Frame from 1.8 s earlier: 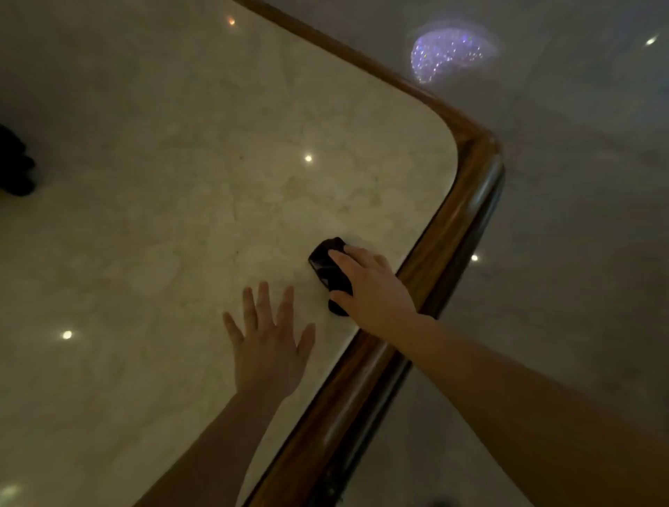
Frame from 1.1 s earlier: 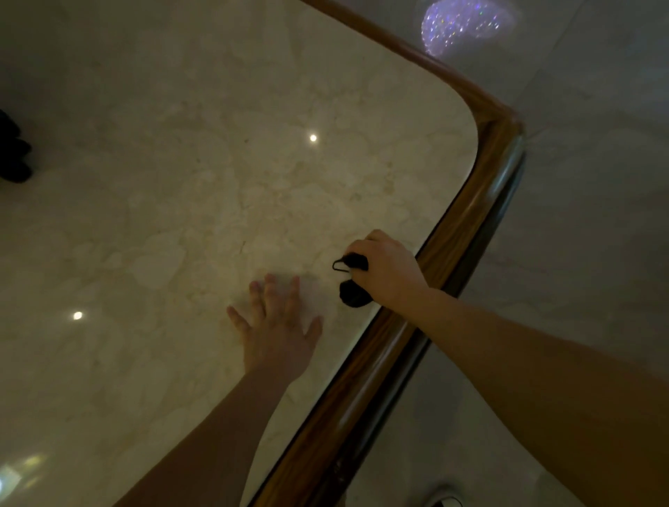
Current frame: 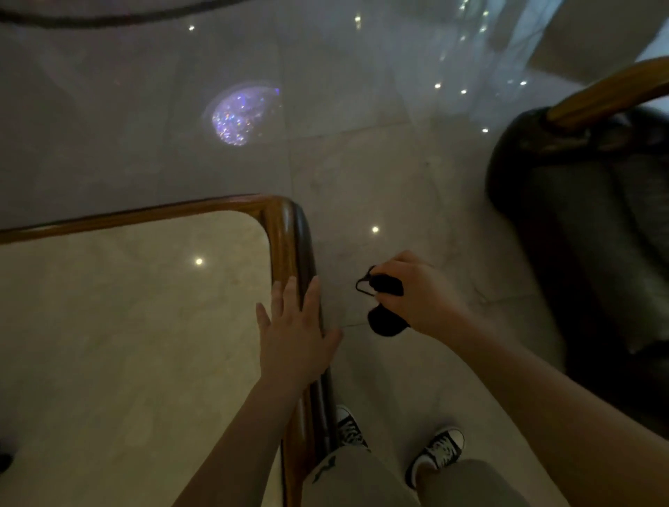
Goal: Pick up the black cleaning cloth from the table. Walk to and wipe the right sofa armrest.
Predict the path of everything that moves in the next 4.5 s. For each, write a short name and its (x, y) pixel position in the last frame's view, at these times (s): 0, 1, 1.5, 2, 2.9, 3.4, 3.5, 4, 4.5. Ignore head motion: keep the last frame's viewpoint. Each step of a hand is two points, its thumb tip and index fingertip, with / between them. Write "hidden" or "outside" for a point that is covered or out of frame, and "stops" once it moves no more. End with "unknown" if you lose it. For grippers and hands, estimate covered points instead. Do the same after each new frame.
black cleaning cloth: (387, 303) outside outside outside outside outside outside outside outside
left hand: (339, 320)/(313, 274) outside outside outside outside outside outside outside outside
right hand: (379, 295)/(372, 278) outside outside outside outside outside outside outside outside

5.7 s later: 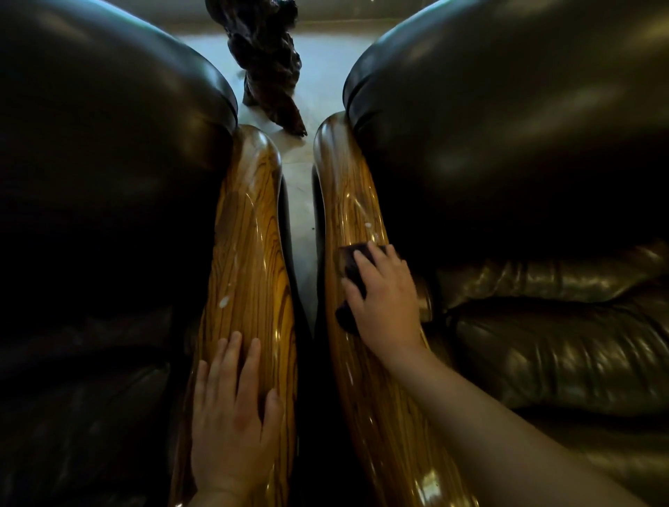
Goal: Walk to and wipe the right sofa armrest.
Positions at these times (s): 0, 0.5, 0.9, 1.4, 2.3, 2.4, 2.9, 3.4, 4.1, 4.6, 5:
black cleaning cloth: (359, 278) (364, 283) (367, 287) (359, 284) (336, 302) (328, 308) (346, 197) (370, 367) (380, 269) (372, 391) (423, 484)
right hand: (348, 279)/(356, 251) (344, 297)/(348, 260) (343, 304)/(349, 263) (347, 304)/(336, 270) (321, 354)/(307, 336) (320, 327)/(301, 308) (326, 212)/(325, 185) (368, 419)/(341, 405) (369, 280)/(362, 255) (345, 434)/(329, 400) outside/(375, 496)

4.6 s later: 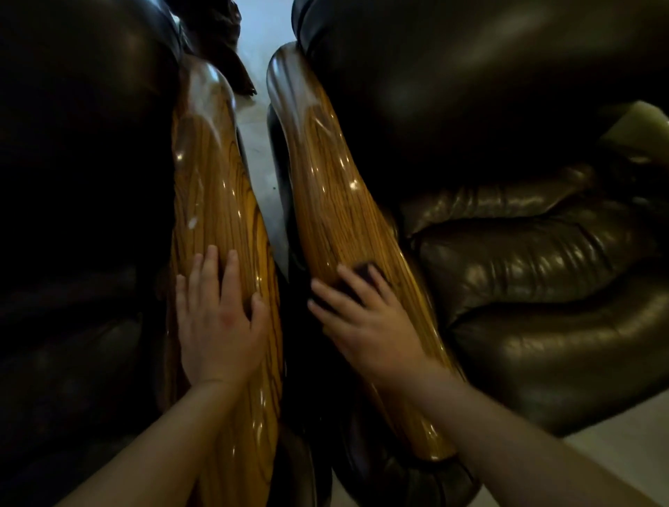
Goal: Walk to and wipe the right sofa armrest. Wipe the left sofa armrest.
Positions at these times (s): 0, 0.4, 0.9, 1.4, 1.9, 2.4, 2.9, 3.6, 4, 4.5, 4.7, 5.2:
black cleaning cloth: (350, 287) (402, 362) (377, 335) (351, 262) (192, 223) (209, 227) (198, 264) (204, 214) (191, 231) (229, 372) (205, 341) (230, 223)
left hand: (254, 294)/(229, 254) (255, 298)/(234, 265) (256, 300)/(238, 269) (255, 299)/(237, 269) (216, 329)/(177, 287) (215, 334)/(180, 290) (216, 332)/(180, 289) (220, 333)/(211, 297) (212, 328)/(201, 296) (166, 331)/(166, 294) (141, 331)/(163, 292) (185, 253)/(168, 226)
right hand: (329, 328)/(311, 301) (381, 404)/(362, 379) (359, 375)/(342, 344) (344, 287)/(330, 266) (176, 230)/(164, 185) (198, 261)/(192, 240) (195, 304)/(177, 287) (201, 262)/(181, 243) (192, 281)/(169, 267) (226, 450)/(195, 422) (210, 409)/(177, 376) (227, 238)/(217, 201)

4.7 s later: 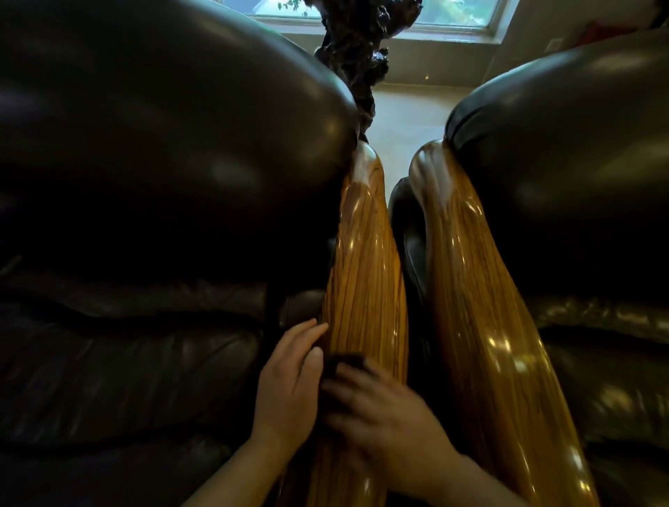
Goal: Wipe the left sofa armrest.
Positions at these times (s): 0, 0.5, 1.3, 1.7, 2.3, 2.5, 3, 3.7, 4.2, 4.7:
black cleaning cloth: (346, 376) (384, 276) (377, 256) (372, 265) (357, 237) (371, 209) (337, 223) (370, 204) (351, 209) (337, 298)
left hand: (314, 348)/(327, 320) (352, 292)/(337, 266) (365, 313)/(356, 287) (364, 306)/(357, 291) (360, 311)/(356, 292) (358, 312)/(359, 294) (362, 311)/(359, 288) (366, 310)/(356, 282) (362, 306)/(351, 281) (319, 377)/(318, 337)
right hand: (338, 446)/(318, 401) (378, 288)/(377, 255) (377, 290)/(362, 272) (367, 303)/(352, 285) (355, 264)/(337, 251) (367, 225)/(360, 205) (334, 245)/(323, 225) (358, 216)/(360, 194) (348, 225)/(338, 219) (336, 331)/(326, 315)

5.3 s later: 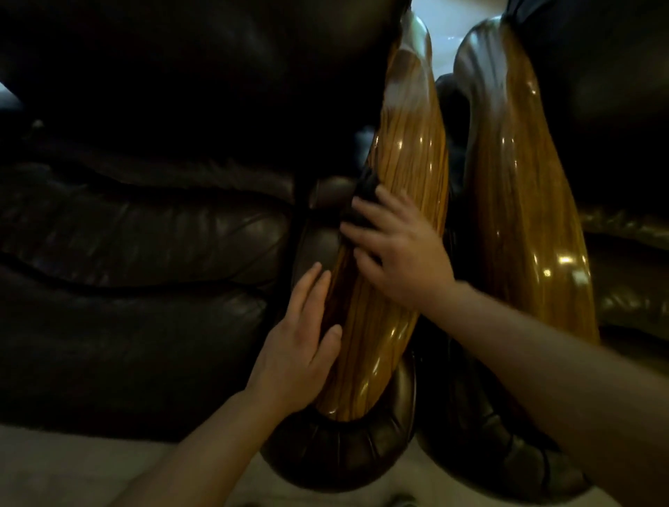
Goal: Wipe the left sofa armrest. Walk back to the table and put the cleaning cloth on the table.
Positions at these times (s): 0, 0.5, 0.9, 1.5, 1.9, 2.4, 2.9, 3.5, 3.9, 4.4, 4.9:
black cleaning cloth: (363, 211) (306, 351) (218, 385) hidden hidden hidden hidden hidden hidden hidden hidden
left hand: (343, 327)/(331, 268) (250, 386)/(250, 330) (116, 457)/(102, 372) unknown
right hand: (356, 248)/(345, 225) (285, 391)/(292, 385) (172, 382)/(202, 377) unknown

